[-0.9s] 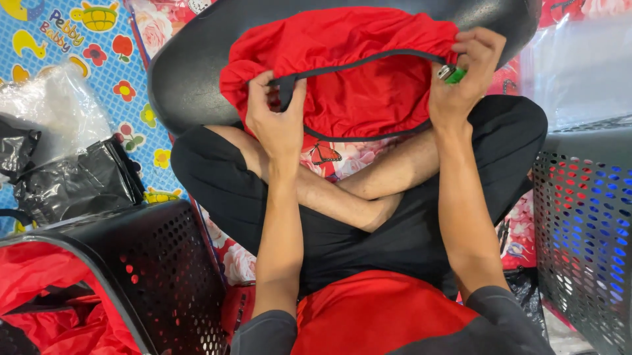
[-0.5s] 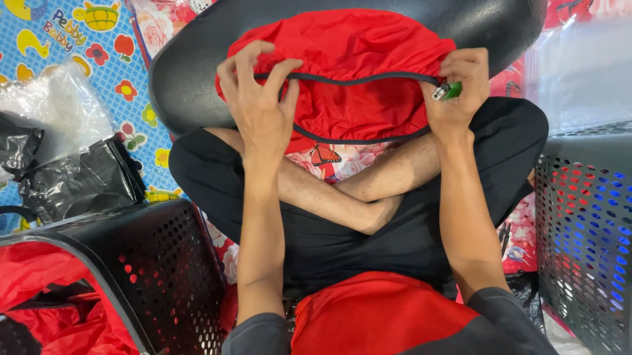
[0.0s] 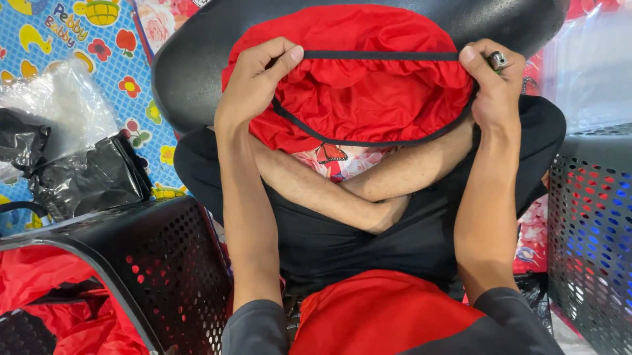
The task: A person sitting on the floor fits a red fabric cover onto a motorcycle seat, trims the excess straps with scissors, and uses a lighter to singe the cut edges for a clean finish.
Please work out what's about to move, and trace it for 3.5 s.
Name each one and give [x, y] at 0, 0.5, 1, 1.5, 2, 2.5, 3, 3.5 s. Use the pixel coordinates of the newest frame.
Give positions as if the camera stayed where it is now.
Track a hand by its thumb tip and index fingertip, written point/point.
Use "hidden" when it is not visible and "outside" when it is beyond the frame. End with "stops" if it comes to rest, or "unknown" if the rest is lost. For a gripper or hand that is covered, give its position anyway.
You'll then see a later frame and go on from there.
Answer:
red fabric seat cover with black trim: [351, 75] [351, 73] [325, 74] [328, 73] [349, 57] [347, 57] [374, 56] [379, 60]
green lighter: [496, 62] [494, 61] [437, 91] [388, 111] [462, 95] [457, 80] [500, 93] [504, 105]
left hand: [297, 52]/[301, 64] [309, 63]/[307, 54] [221, 26]/[216, 18] [304, 68]/[313, 55] [257, 29]/[254, 12] [300, 62]/[297, 49] [298, 54]/[267, 62] [259, 61]/[251, 72]
right hand: [466, 55]/[462, 61] [458, 56]/[459, 50] [406, 75]/[423, 64] [366, 113]/[382, 96] [447, 68]/[465, 67] [441, 55]/[457, 52] [505, 67]/[516, 72] [512, 83]/[513, 96]

